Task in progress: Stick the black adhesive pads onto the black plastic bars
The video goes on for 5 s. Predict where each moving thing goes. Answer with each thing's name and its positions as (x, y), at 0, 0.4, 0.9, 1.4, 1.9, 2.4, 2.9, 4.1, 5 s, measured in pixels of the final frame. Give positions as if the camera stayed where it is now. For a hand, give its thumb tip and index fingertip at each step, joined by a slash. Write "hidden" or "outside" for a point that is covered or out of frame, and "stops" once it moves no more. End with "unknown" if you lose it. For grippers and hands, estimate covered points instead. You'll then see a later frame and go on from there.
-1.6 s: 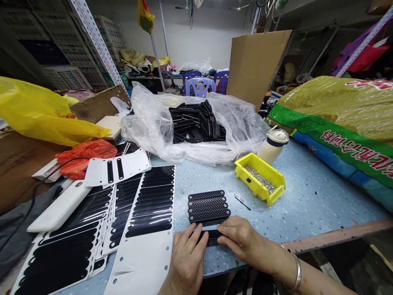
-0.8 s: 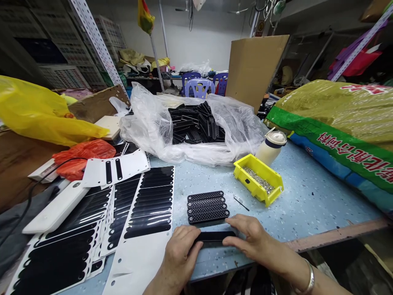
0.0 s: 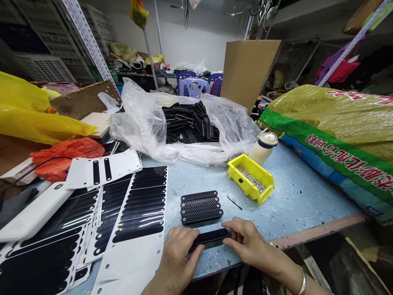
black plastic bar with pad: (208, 238) (208, 237) (208, 238) (205, 242) (204, 243) (203, 244) (205, 244) stops
left hand: (200, 240)/(202, 234) (199, 240)/(203, 235) (200, 240)/(203, 235) (182, 237)/(185, 232) (186, 239)/(191, 241) (186, 239)/(191, 242) (186, 239)/(191, 246) (188, 239)/(192, 239) (188, 239)/(192, 239)
right hand: (226, 239)/(221, 227) (226, 237)/(219, 230) (223, 230)/(227, 238) (222, 232)/(228, 238) (218, 234)/(229, 240) (215, 237)/(227, 245) (220, 234)/(232, 241) stops

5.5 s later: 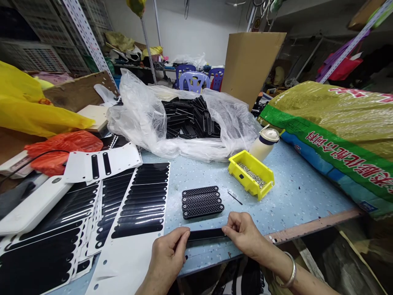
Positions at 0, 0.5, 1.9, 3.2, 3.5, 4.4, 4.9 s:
black plastic bar with pad: (205, 234) (205, 234) (213, 235) (207, 237) (208, 237) (208, 244) (207, 243)
white backing sheet of black pads: (137, 229) (137, 229) (137, 229) (137, 229) (137, 229) (137, 229) (144, 236)
left hand: (189, 233)/(193, 233) (189, 234)/(193, 233) (203, 250)/(212, 234) (190, 228)/(190, 244) (189, 230)/(192, 241) (186, 234)/(195, 239) (107, 260)/(104, 252)
right hand: (224, 229)/(232, 233) (223, 229)/(231, 234) (224, 225)/(225, 235) (223, 229)/(221, 240) (225, 225)/(222, 238) (234, 232)/(226, 230) unknown

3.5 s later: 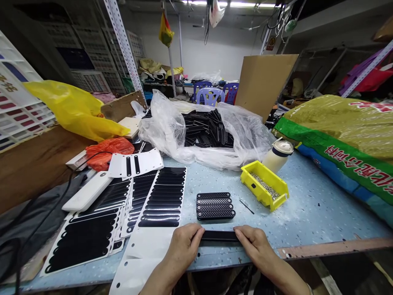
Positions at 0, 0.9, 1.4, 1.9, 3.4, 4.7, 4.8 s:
black adhesive pad: (158, 225) (158, 225) (158, 225) (158, 225) (163, 226) (209, 230) (214, 235)
white backing sheet of black pads: (158, 225) (158, 225) (164, 228) (171, 225) (166, 221) (163, 215) (163, 215)
left hand: (202, 227)/(205, 239) (200, 230)/(208, 237) (137, 241)/(134, 235) (153, 232)/(153, 225) (149, 233)/(152, 236) (182, 222)/(184, 240) (193, 225)/(188, 243)
right hand: (235, 227)/(233, 241) (244, 233)/(237, 233) unknown

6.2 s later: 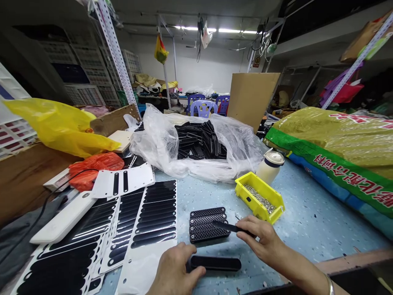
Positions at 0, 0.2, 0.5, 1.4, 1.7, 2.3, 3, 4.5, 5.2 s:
black adhesive pad: (233, 229) (230, 225) (226, 228) (208, 235) stops
left hand: (197, 268)/(197, 259) (197, 251)/(192, 249) (191, 244)/(192, 246) (194, 241)/(196, 232) (194, 241)/(195, 234) (195, 241)/(195, 234) (194, 231)/(194, 232) stops
right hand: (238, 231)/(233, 229) (234, 229)/(230, 231) (231, 232)/(227, 232) (222, 236)/(217, 238) (219, 236)/(216, 241) (217, 235)/(218, 244) (217, 234)/(217, 244) (216, 237)/(216, 241) (217, 238)/(214, 239)

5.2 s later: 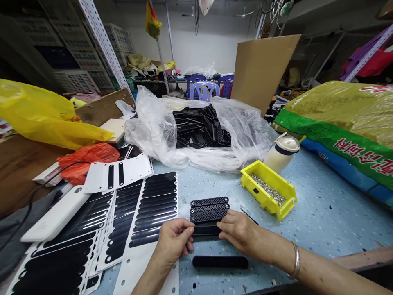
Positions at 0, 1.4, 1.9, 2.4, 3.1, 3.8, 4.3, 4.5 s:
black plastic lattice bar: (208, 233) (213, 233) (214, 231) (214, 231) (214, 230) (216, 229) (212, 231) (212, 231)
black adhesive pad: (208, 230) (214, 230) (214, 229) (214, 229) (214, 228) (216, 228) (212, 229) (212, 230)
left hand: (197, 227)/(195, 228) (203, 264)/(218, 241) (209, 260)/(221, 238) (212, 260)/(220, 238) (212, 260)/(220, 239) (222, 232)/(235, 227) (222, 231)/(230, 236) (224, 232)/(230, 237)
right hand: (220, 234)/(217, 234) (221, 233)/(223, 238) (220, 233)/(223, 237) (221, 234)/(219, 232) (224, 233)/(220, 228) (255, 224)/(256, 224) (256, 222)/(251, 226) (255, 223)/(248, 218)

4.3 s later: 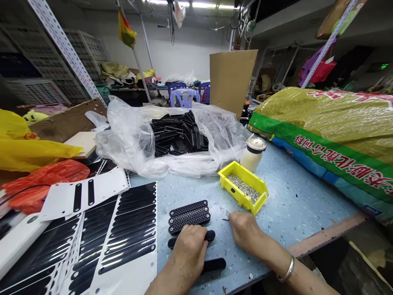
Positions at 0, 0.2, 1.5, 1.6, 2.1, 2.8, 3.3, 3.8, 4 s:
black plastic lattice bar: (192, 240) (191, 241) (194, 242) (194, 241) (196, 241) (193, 240) (186, 248) stops
black adhesive pad: (192, 238) (191, 239) (194, 240) (194, 239) (196, 239) (193, 238) (186, 245) stops
thin metal pick tool: (228, 219) (232, 220) (234, 223) (234, 224) hidden hidden (235, 223) stops
left hand: (201, 239)/(209, 242) (203, 239)/(209, 243) (193, 244)/(198, 240) (192, 244)/(198, 239) (195, 241)/(198, 235) (184, 245)/(191, 235) (169, 252)/(180, 246) (170, 251)/(180, 244) (171, 252)/(181, 240)
right hand: (236, 222)/(232, 227) (234, 223)/(227, 220) (203, 236)/(208, 240) (202, 234)/(209, 240) (211, 230)/(213, 233) (212, 226)/(211, 237) (195, 245)/(194, 242) (194, 236)/(200, 246) (199, 224)/(205, 240)

